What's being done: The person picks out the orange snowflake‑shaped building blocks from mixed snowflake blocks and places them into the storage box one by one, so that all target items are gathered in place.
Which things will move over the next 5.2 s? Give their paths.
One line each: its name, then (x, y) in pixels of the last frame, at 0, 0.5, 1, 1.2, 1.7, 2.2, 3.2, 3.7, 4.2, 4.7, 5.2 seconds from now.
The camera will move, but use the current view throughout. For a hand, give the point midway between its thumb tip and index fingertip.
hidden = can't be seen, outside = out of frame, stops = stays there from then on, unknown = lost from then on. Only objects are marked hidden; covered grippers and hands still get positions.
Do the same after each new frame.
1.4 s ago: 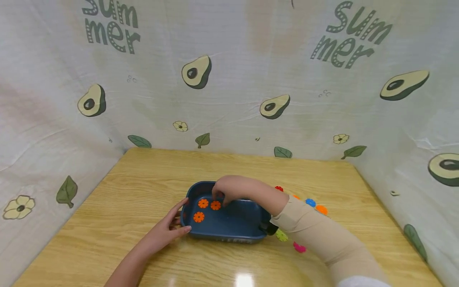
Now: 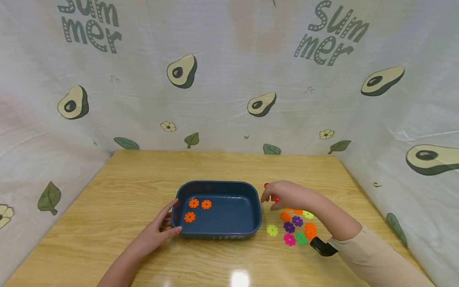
right hand: (269, 211) (282, 218) (288, 219) (288, 219) (287, 221) (287, 221) (289, 221) (290, 222) (289, 224) (292, 220) (285, 211)

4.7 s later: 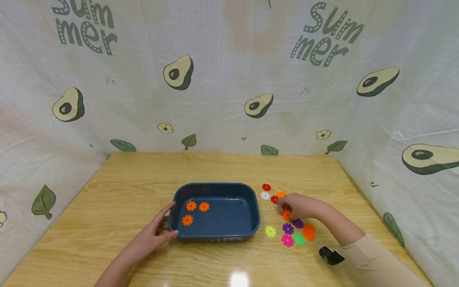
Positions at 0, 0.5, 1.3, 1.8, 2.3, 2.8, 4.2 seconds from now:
orange snowflake block: (286, 215) (281, 208) (251, 193) (234, 193) (221, 195) (212, 198) (201, 214)
right hand: (289, 221) (283, 212) (252, 198) (234, 199) (221, 199) (212, 201) (200, 216)

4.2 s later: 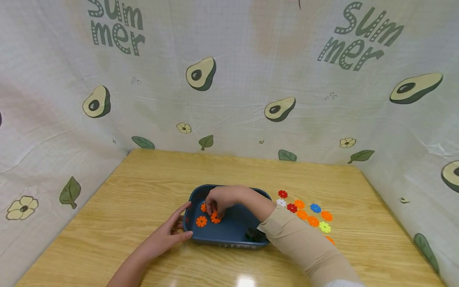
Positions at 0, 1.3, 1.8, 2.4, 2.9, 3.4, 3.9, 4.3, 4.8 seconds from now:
right hand: (214, 220) (213, 224) (215, 221) (228, 215) (249, 215) (269, 212) (286, 211) (297, 212) (300, 209)

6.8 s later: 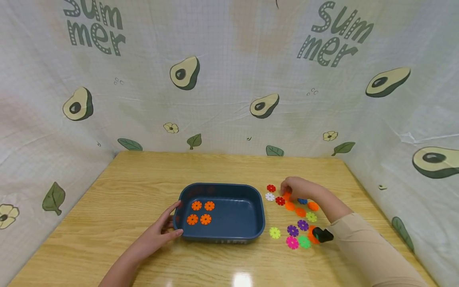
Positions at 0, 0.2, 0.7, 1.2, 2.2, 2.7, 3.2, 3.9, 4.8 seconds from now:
orange snowflake block: (287, 197) (287, 196) (287, 196) (285, 193) (258, 188) (240, 191) (229, 196) (220, 199) (219, 203)
right hand: (289, 201) (289, 200) (290, 200) (287, 197) (259, 192) (240, 194) (229, 200) (221, 201) (218, 206)

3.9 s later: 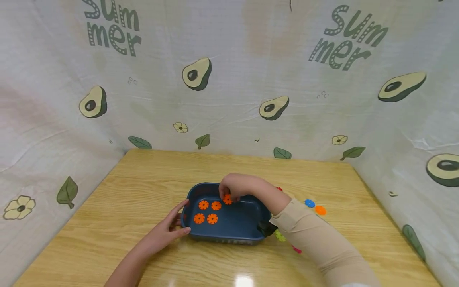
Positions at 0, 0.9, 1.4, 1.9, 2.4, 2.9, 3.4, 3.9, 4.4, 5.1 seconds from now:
orange snowflake block: (228, 199) (226, 203) (225, 204) (227, 206) stops
right hand: (229, 201) (226, 206) (225, 207) (226, 207) (227, 208) (228, 211) (228, 210) (227, 210) (240, 208) (274, 209)

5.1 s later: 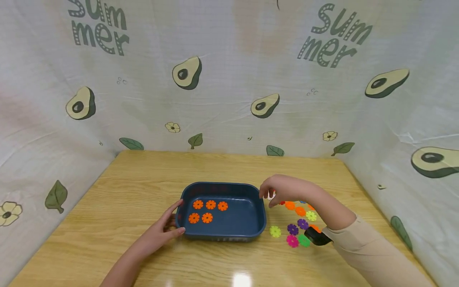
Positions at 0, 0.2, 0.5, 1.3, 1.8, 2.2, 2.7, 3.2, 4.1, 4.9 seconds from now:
orange snowflake block: (301, 211) (301, 211) (301, 211) (301, 211) (299, 210) (300, 211) (300, 210) (300, 207) (274, 196) (243, 194)
right hand: (267, 206) (276, 208) (286, 211) (300, 213) (302, 215) (301, 215) (302, 215) (301, 213) (275, 200) (244, 196)

